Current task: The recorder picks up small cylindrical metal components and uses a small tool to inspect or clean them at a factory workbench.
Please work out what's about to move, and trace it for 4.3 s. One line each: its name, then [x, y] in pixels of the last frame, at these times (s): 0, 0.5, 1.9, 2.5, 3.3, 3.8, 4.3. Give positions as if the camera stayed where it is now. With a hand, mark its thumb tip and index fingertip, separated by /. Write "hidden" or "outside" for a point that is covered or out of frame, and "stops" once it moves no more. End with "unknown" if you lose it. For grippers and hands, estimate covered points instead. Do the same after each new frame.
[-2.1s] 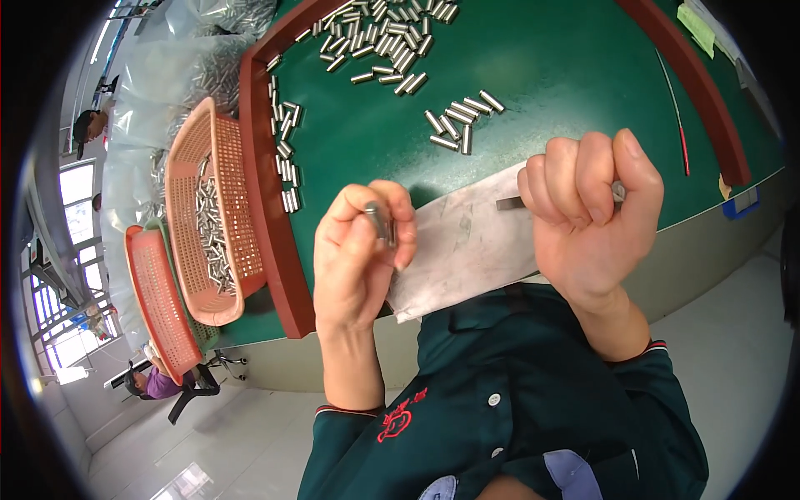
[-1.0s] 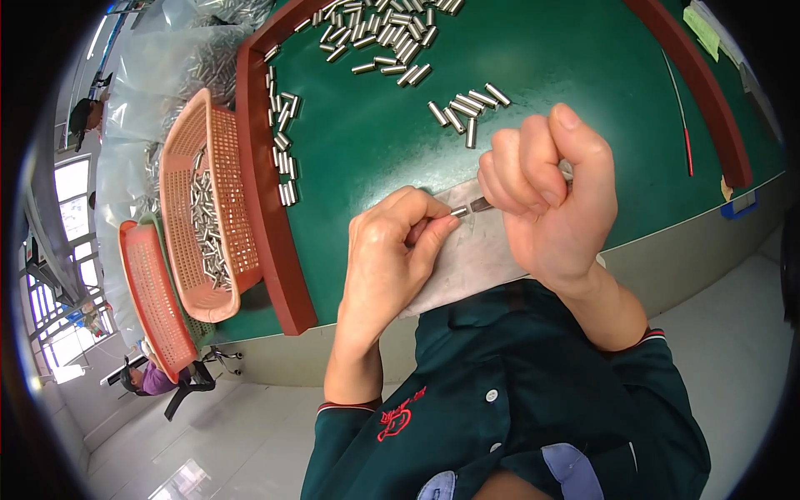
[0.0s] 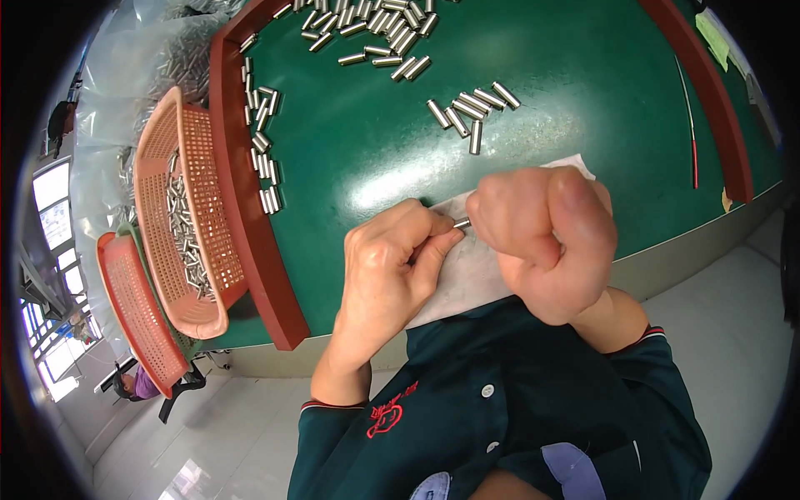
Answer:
small flat metal hand tool: [496, 224] [494, 222] hidden [504, 226] [491, 229] [477, 217] hidden
small silver metal cylinder: [439, 114] [439, 114] [457, 178] [477, 235] [473, 233] [465, 219] [477, 236]
left hand: [447, 236]/[436, 236] [448, 227]/[437, 228] [430, 188]/[432, 157] [454, 232]/[447, 224] [454, 233]/[450, 223] [455, 239]/[448, 230] [456, 229]/[449, 223]
right hand: [567, 158]/[552, 253] [584, 132]/[573, 220] unknown

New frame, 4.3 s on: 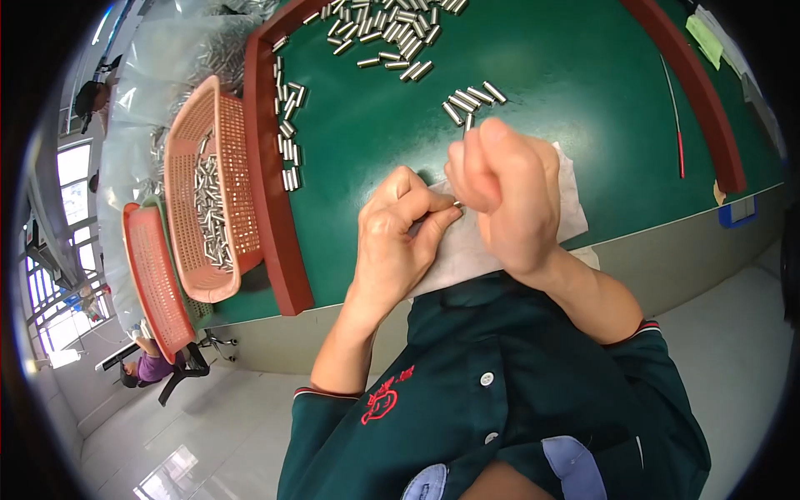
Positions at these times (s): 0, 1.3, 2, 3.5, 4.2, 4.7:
small flat metal hand tool: hidden [515, 192] [475, 199] [472, 199] [521, 205] [492, 193]
small silver metal cylinder: [469, 122] [458, 208] [459, 210] [459, 207] hidden hidden
small silver metal cylinder: [452, 112] [452, 112] [452, 112] [452, 112] [452, 112] [447, 208]
left hand: [450, 212]/[442, 205] [446, 211]/[436, 207] [451, 219]/[440, 216] [450, 218]/[437, 215] [458, 127]/[427, 111] [444, 223]/[439, 197]
right hand: [494, 120]/[505, 197] [607, 118]/[596, 194] [549, 110]/[555, 187] [531, 112]/[538, 190] [620, 128]/[606, 201] [592, 105]/[587, 186]

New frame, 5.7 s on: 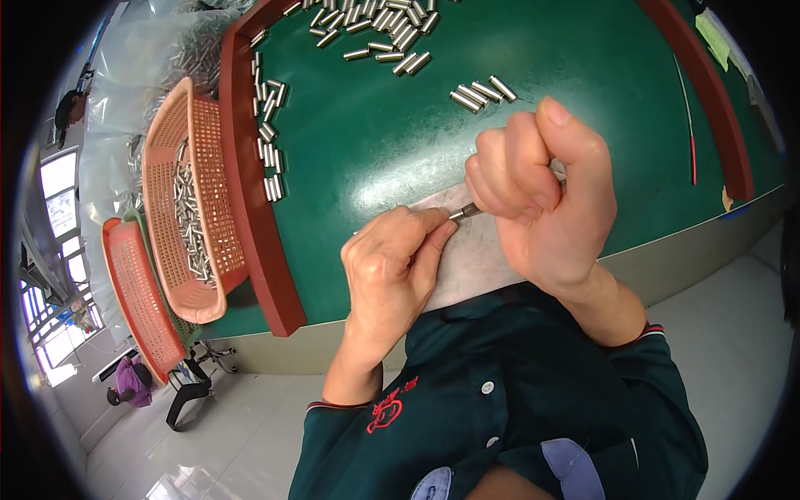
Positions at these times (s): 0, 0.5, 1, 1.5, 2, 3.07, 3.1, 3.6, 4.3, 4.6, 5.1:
small flat metal hand tool: hidden hidden [505, 206] [518, 214] [517, 213] hidden hidden hidden [537, 209] [545, 211] [533, 208]
small silver metal cylinder: [455, 217] [454, 221] [431, 219] hidden hidden hidden hidden hidden hidden hidden hidden
small silver metal cylinder: [465, 101] [465, 101] [465, 101] [465, 101] [465, 101] [473, 217] [473, 217] [471, 219] [410, 194] hidden hidden
small silver metal cylinder: [472, 95] [472, 95] [472, 95] [472, 95] [472, 95] [472, 95] [472, 95] [472, 95] [472, 95] [472, 95] [467, 200]
left hand: [442, 225]/[433, 225] [447, 237]/[437, 234] [411, 227]/[403, 224] [177, 218]/[163, 213] [469, 118]/[432, 97] [457, 226]/[452, 219] [457, 226]/[452, 219] [457, 232]/[452, 225] [385, 187]/[404, 176] [452, 108]/[447, 89] [452, 200]/[441, 192]

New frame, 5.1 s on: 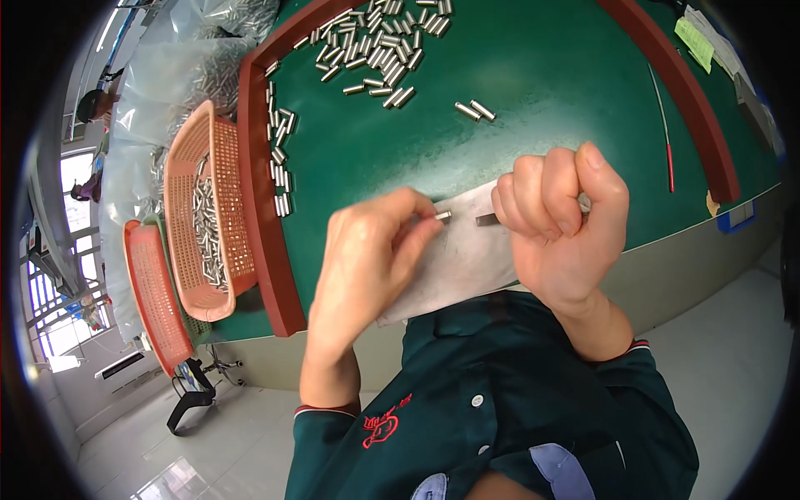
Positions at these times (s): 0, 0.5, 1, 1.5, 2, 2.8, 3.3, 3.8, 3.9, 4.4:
small flat metal hand tool: [488, 220] [457, 219] [451, 218] [494, 220] [534, 222] [515, 214] [458, 228] [456, 226] [456, 225] [434, 217]
small silver metal cylinder: [441, 217] [450, 228] [451, 228] [430, 224] [406, 220] hidden hidden hidden hidden hidden
small silver metal cylinder: [468, 111] [468, 111] [468, 111] [468, 111] [468, 111] [446, 220] [448, 232] stops
left hand: [431, 218]/[421, 211] [438, 236]/[429, 235] [438, 238]/[430, 237] [437, 235]/[431, 232] [405, 226]/[404, 218] [436, 224]/[425, 217] [437, 239]/[431, 234] [439, 239]/[433, 234] [440, 241]/[433, 237] [441, 249]/[433, 245]
right hand: [581, 142]/[573, 222] [534, 128]/[537, 205] [530, 128]/[530, 209] [455, 154]/[475, 226] [623, 147]/[605, 217] [602, 132]/[591, 211] [521, 130]/[528, 210] [519, 131]/[532, 208] [519, 132]/[530, 207] [509, 138]/[513, 229]

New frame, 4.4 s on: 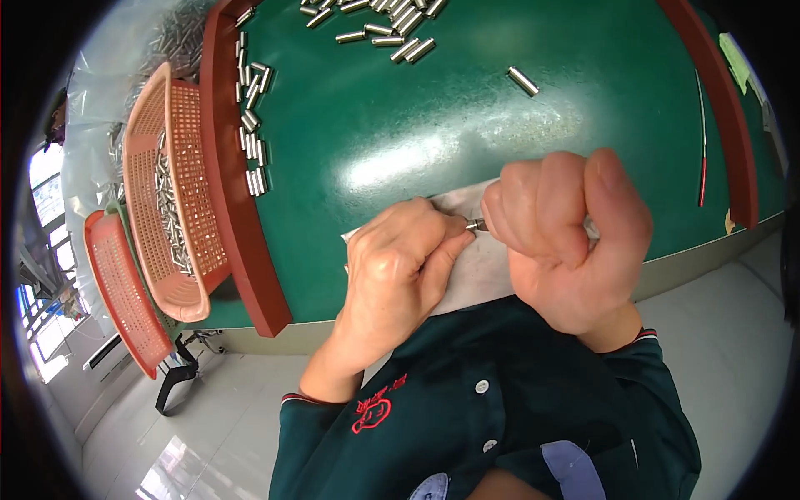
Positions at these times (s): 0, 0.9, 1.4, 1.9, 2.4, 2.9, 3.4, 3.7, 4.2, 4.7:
small flat metal hand tool: [481, 225] [584, 241] [600, 244] [541, 240] [519, 232] [518, 230] [503, 225] hidden hidden hidden
small silver metal cylinder: [470, 225] [420, 243] hidden hidden hidden hidden hidden hidden hidden hidden
small silver metal cylinder: [522, 81] [522, 81] [508, 72] [473, 224] [481, 222] [481, 223] [483, 228] hidden hidden hidden
left hand: [455, 238]/[449, 236] [386, 218]/[409, 218] [510, 75]/[474, 80] [455, 235]/[444, 229] [466, 231]/[455, 232] [466, 236]/[457, 233] [469, 241]/[457, 241] [468, 234]/[458, 237] [250, 252]/[243, 251] [314, 102]/[296, 99]
right hand: [603, 144]/[575, 250] [688, 183]/[654, 253] [698, 188]/[665, 253] [658, 148]/[630, 236] [624, 126]/[610, 222] [623, 143]/[600, 225] [620, 145]/[593, 251] [578, 172]/[556, 260] [620, 191]/[592, 252] [626, 184]/[601, 240]

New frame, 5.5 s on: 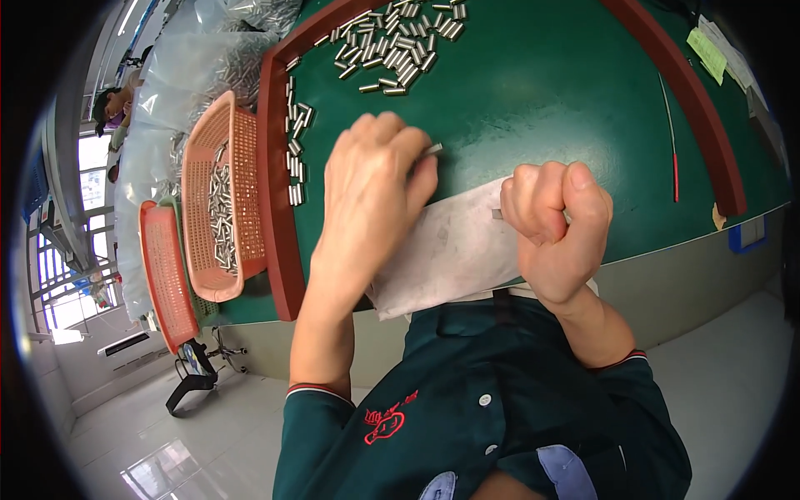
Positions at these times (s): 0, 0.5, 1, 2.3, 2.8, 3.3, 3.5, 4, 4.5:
small flat metal hand tool: [498, 214] [475, 221] hidden [476, 218] [475, 223] [474, 229] [465, 224] [466, 230] [467, 234]
bunch of small silver metal cylinders: [431, 150] [452, 232] [455, 231] [459, 230] [457, 229] stops
left hand: [418, 162]/[414, 151] [445, 245]/[444, 225] [448, 244]/[446, 227] [450, 241]/[447, 229] [448, 239]/[444, 225] [449, 240]/[445, 226] [450, 239]/[446, 226] [453, 246]/[444, 240] [445, 238]/[444, 225]
right hand: [562, 170]/[555, 230] [566, 138]/[556, 217] unknown

